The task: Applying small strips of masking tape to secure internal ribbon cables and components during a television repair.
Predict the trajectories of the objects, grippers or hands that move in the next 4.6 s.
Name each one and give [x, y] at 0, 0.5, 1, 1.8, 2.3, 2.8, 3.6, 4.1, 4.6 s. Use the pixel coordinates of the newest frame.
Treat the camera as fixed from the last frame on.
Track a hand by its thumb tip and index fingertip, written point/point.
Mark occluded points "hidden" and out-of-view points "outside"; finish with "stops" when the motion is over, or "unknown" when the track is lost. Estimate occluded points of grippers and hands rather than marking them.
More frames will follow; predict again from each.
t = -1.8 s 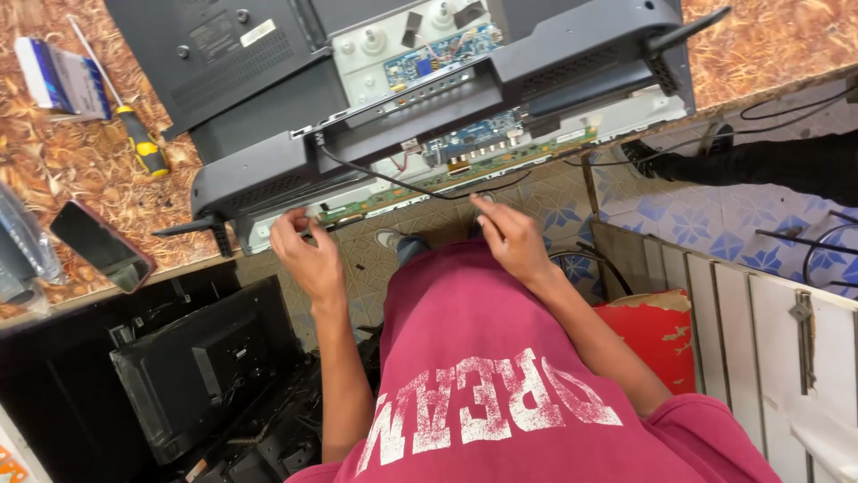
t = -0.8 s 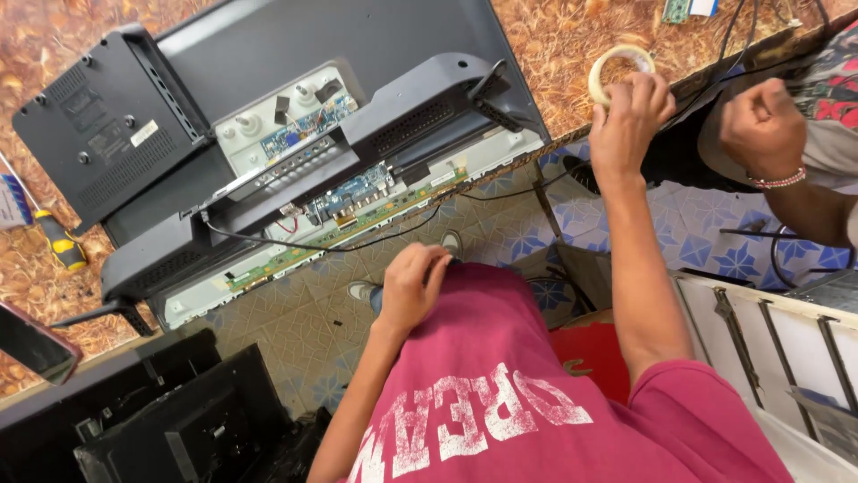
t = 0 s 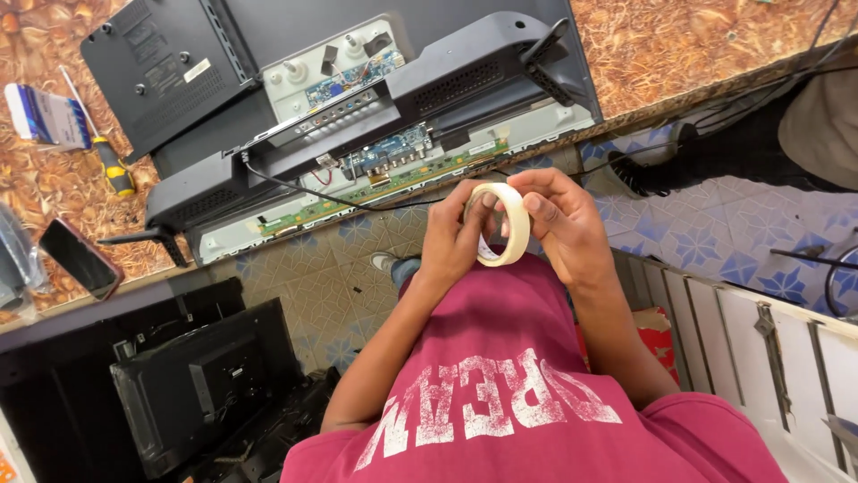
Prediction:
roll of cream masking tape: [497, 224] [488, 212] [457, 203] [444, 225] [440, 245] [455, 275] [452, 275] [461, 284] [453, 280]
left hand: [487, 193]/[500, 193] [483, 216]/[500, 193] [479, 219]/[471, 211] [475, 243]/[463, 231] [436, 236]/[437, 217] [455, 251]/[457, 245] [453, 247]/[454, 245] [466, 253]/[464, 256] [454, 249]/[457, 251]
right hand: [526, 196]/[511, 181] [499, 202]/[498, 171] [493, 189]/[478, 171] [471, 212]/[468, 206] [479, 218]/[474, 231] [467, 231]/[463, 237] [460, 239]/[459, 237] [474, 240]/[487, 246] [470, 242]/[464, 235]

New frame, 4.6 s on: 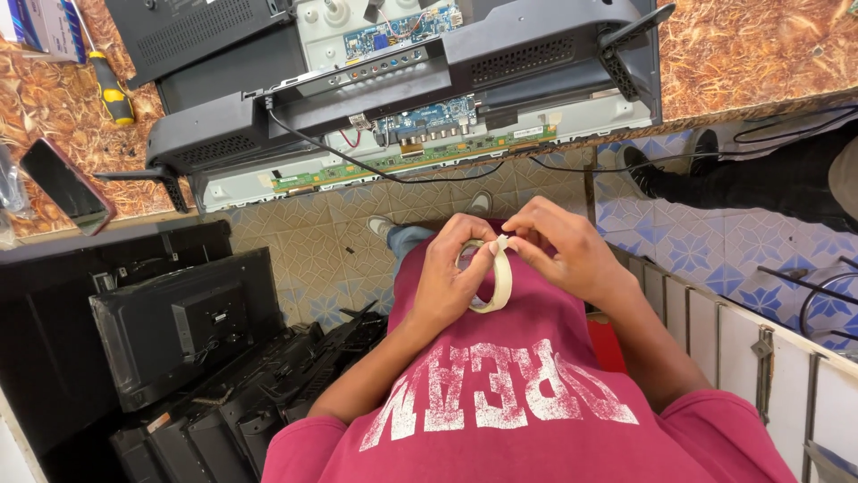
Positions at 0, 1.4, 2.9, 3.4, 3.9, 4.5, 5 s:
roll of cream masking tape: [487, 275] [453, 240] [466, 247] [476, 251] [476, 244] [469, 239] [473, 238]
left hand: [493, 243]/[495, 245] [487, 246]/[497, 238] [481, 244]/[490, 241] [487, 249]/[497, 247] [490, 246]/[505, 229] [481, 241]/[493, 221] [492, 239]/[498, 219]
right hand: [511, 238]/[504, 230] [502, 237]/[501, 234] [685, 96]/[689, 89] [720, 94]/[712, 68] [498, 231]/[494, 227] [491, 229]/[490, 225] [506, 230]/[511, 233]

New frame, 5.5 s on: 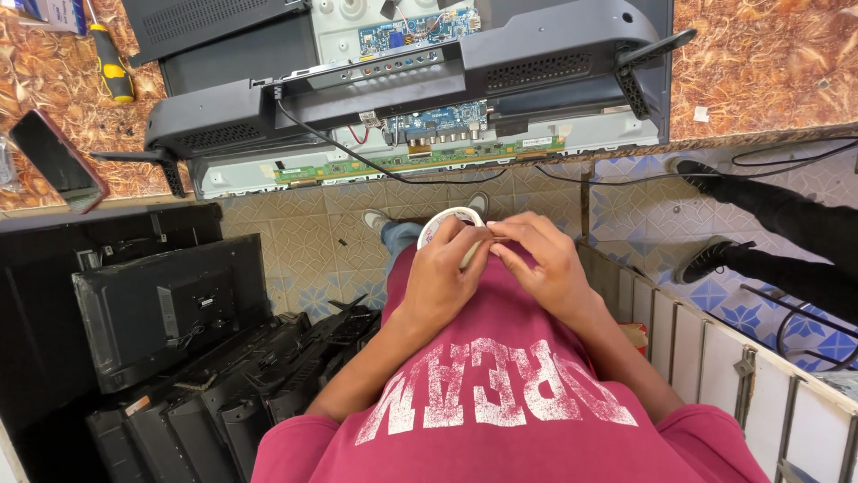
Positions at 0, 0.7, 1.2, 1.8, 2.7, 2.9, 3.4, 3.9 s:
roll of cream masking tape: [452, 237] [452, 232] [433, 31] [434, 2] outside stops
narrow strip of masking tape: hidden [519, 249] [581, 204] [589, 202] [553, 215] [545, 218] [541, 222] [545, 240]
left hand: [488, 243]/[493, 236] [493, 249]/[499, 244] [486, 46]/[496, 21] outside [531, 230]/[521, 229] [541, 224]/[535, 223] [545, 227]/[550, 195] [544, 235]/[543, 237]
right hand: [494, 246]/[488, 225] [503, 239]/[505, 248] [590, 203]/[585, 196] [592, 205]/[613, 177] [541, 223]/[554, 174] [550, 220]/[554, 195] [548, 221]/[546, 221] [547, 232]/[544, 236]

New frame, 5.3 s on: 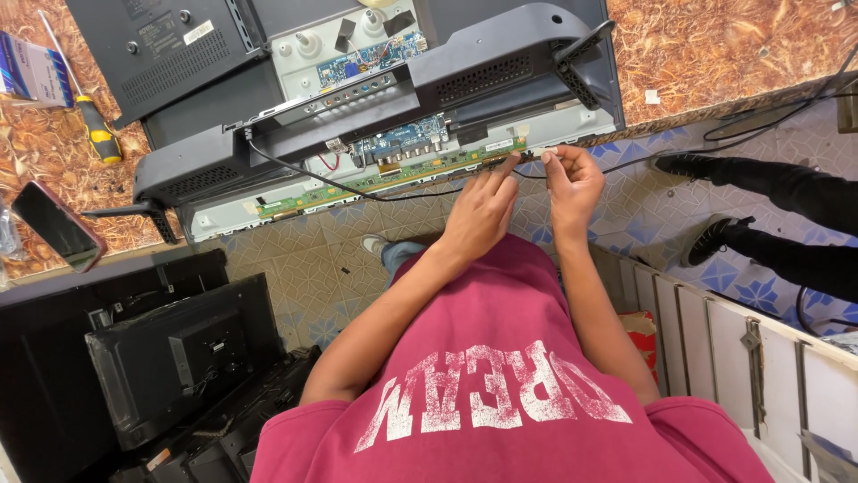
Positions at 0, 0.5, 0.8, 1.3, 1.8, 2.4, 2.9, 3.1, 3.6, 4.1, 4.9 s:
narrow strip of masking tape: [548, 152] [539, 150] [531, 149] [529, 145] [525, 143] [526, 144] [527, 145] [528, 145] [541, 142] [442, 212] [326, 229]
left hand: [515, 192]/[508, 195] [503, 192]/[505, 185] [501, 191]/[503, 186] [503, 188]/[503, 186] [505, 186]/[502, 187] [507, 191]/[510, 183] [507, 194]/[510, 185] [506, 194]/[509, 185] [514, 200]/[509, 193] [438, 214]/[438, 204] [296, 232]/[296, 222]
right hand: [545, 154]/[551, 152] [537, 149]/[542, 146] [530, 149]/[536, 145] [529, 146]/[537, 144] [525, 142]/[545, 147] [529, 142]/[540, 150] [536, 145]/[545, 149] [537, 141]/[548, 147] [552, 136]/[552, 139] [445, 213]/[443, 204] [333, 229]/[331, 224]

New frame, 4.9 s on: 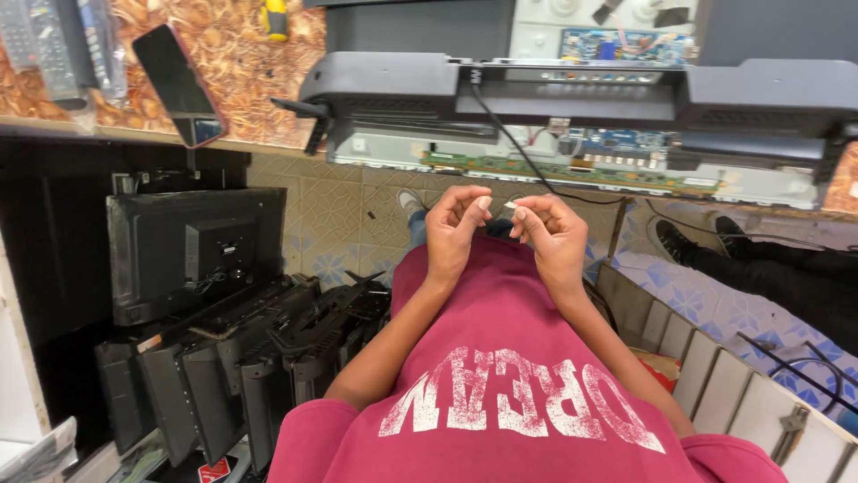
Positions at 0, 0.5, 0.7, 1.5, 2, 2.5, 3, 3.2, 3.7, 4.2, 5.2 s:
narrow strip of masking tape: [511, 205] [416, 195] [409, 186] [401, 191] [412, 181] [401, 171] hidden hidden hidden hidden hidden
left hand: [485, 199]/[486, 188] [414, 196]/[413, 186] [402, 184]/[401, 178] [401, 192]/[404, 183] [412, 191]/[413, 173] [405, 179]/[407, 175] [398, 175]/[394, 174] [399, 167]/[393, 170] [406, 154]/[397, 157] [407, 157]/[398, 154] [410, 156]/[406, 140]
right hand: [520, 209]/[518, 202] [425, 196]/[422, 187] [419, 187]/[419, 180] [402, 188]/[405, 182] [423, 185]/[419, 178] [420, 188]/[412, 168] [446, 170]/[452, 155] [433, 169]/[437, 162] [426, 166]/[430, 166] [421, 162]/[432, 170] [427, 161]/[440, 174]

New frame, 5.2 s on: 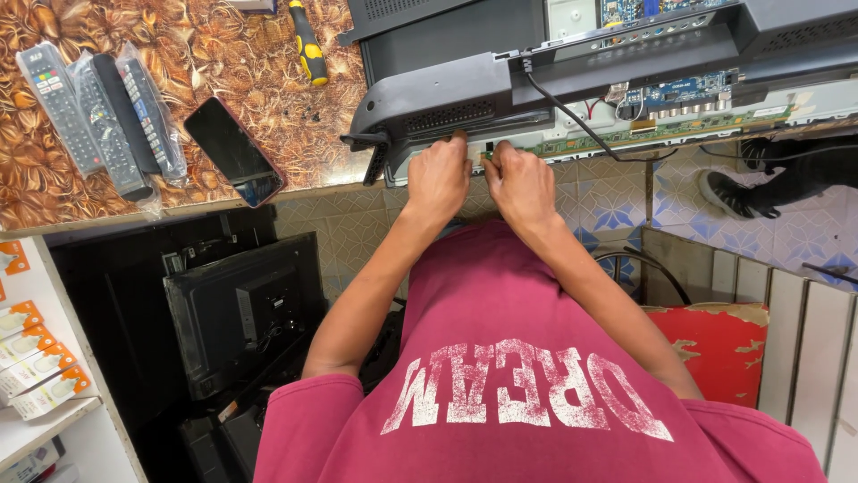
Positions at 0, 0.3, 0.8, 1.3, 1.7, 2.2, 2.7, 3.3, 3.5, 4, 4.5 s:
left hand: [467, 163]/[459, 149] [472, 166]/[462, 151] [470, 162]/[461, 152] [469, 165]/[463, 149] [474, 162]/[461, 160] [481, 163]/[462, 165] stops
right hand: [485, 164]/[502, 173] [485, 164]/[504, 174] [487, 166]/[504, 175] [487, 167]/[504, 174] [490, 176]/[502, 177] [508, 205]/[512, 202] [514, 196]/[511, 176] [527, 192]/[523, 157] [530, 191]/[524, 157] [577, 181]/[591, 148] [575, 183]/[592, 149]

